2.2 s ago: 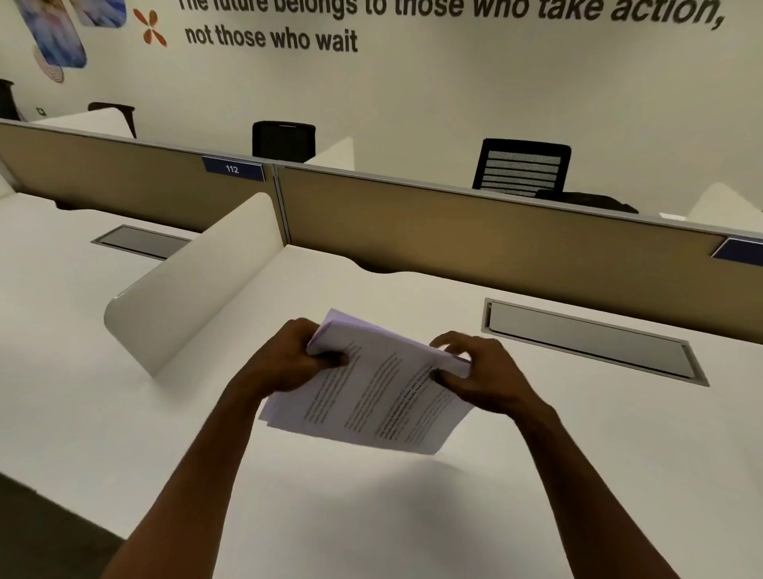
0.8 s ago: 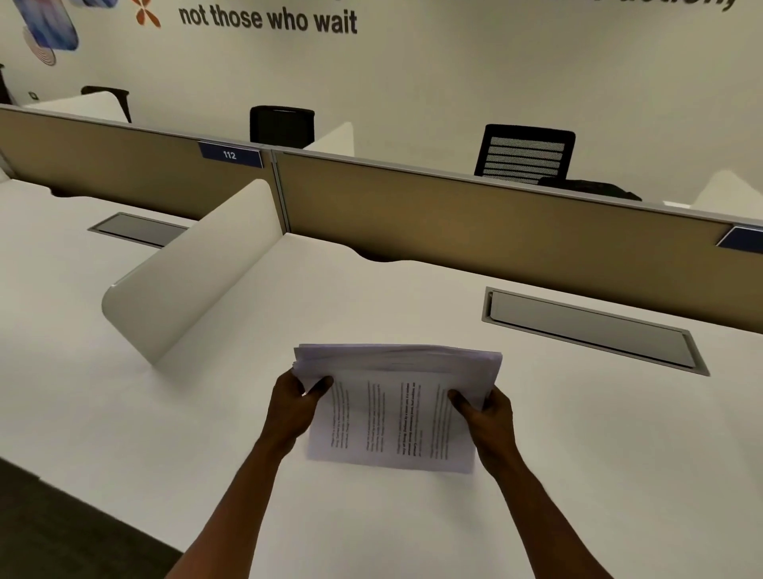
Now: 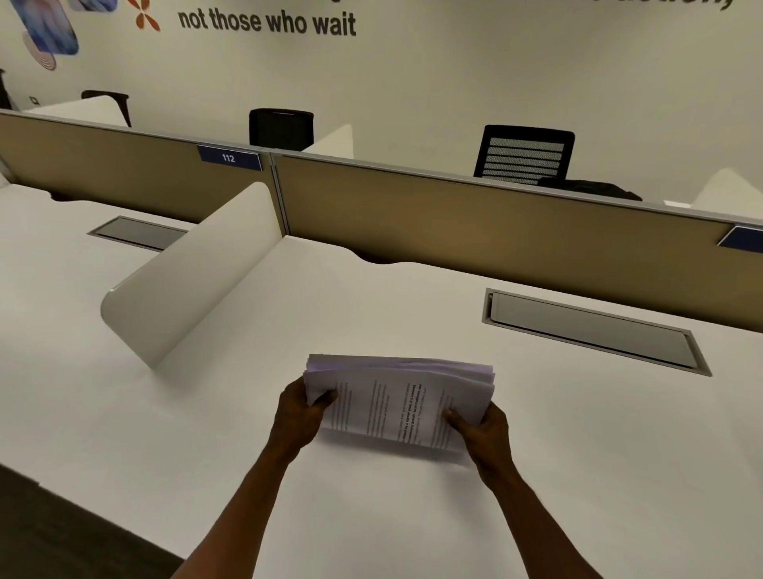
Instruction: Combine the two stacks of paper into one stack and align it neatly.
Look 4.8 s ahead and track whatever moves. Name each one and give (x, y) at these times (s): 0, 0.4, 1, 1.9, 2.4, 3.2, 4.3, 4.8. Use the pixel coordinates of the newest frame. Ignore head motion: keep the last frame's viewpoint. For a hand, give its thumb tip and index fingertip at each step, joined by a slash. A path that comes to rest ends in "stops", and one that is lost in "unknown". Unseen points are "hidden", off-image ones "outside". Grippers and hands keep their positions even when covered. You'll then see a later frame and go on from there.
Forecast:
stack of printed white paper: (396, 405) (398, 376) (395, 395) (401, 398) (396, 367) (395, 377) (381, 367) (394, 372)
left hand: (333, 390)/(330, 374) (329, 365)/(325, 355) (333, 392)/(330, 377) (336, 405)/(338, 388) (367, 343)/(353, 281) (362, 390)/(361, 374) (372, 330)/(370, 280) (335, 350)/(336, 350)
right hand: (444, 413)/(457, 394) (451, 378)/(462, 362) (445, 403)/(458, 383) (441, 414)/(456, 392) (450, 363)/(441, 338) (426, 389)/(435, 368) (429, 371)/(422, 354) (446, 387)/(452, 362)

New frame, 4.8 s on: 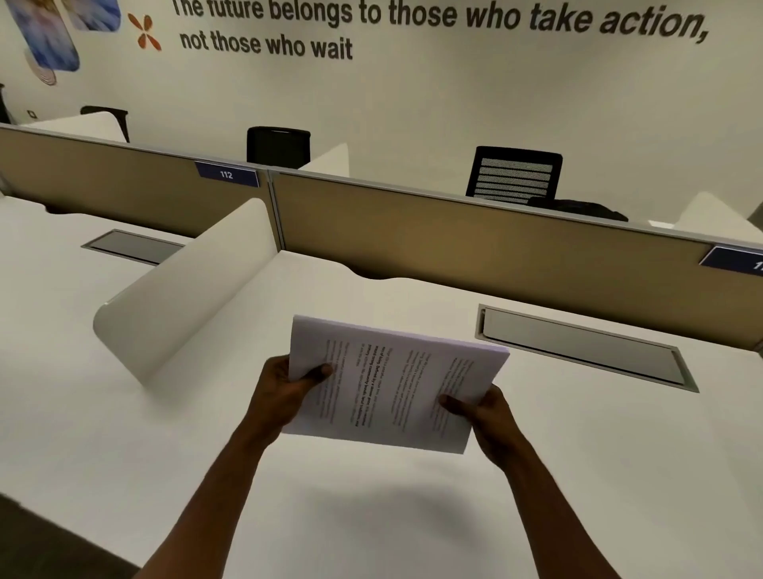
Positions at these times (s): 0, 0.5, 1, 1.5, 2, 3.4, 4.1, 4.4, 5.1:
stack of printed white paper: (387, 387) (384, 413) (383, 413) (367, 382) (398, 425) (348, 404) (287, 328) (279, 302) (279, 283)
left hand: (330, 365)/(330, 364) (327, 413)/(325, 402) (326, 417)/(323, 411) (326, 419)/(323, 408) (329, 440)/(277, 432) (297, 382)/(297, 367) (253, 306)/(256, 296) (254, 279)/(256, 273) (266, 261)/(256, 253)
right hand: (439, 402)/(445, 377) (432, 430)/(438, 412) (432, 437)/(438, 418) (476, 385)/(473, 382) (417, 425)/(423, 400) (387, 390)/(390, 377) (326, 324)/(326, 318) (313, 301)/(310, 299) (309, 276)/(305, 280)

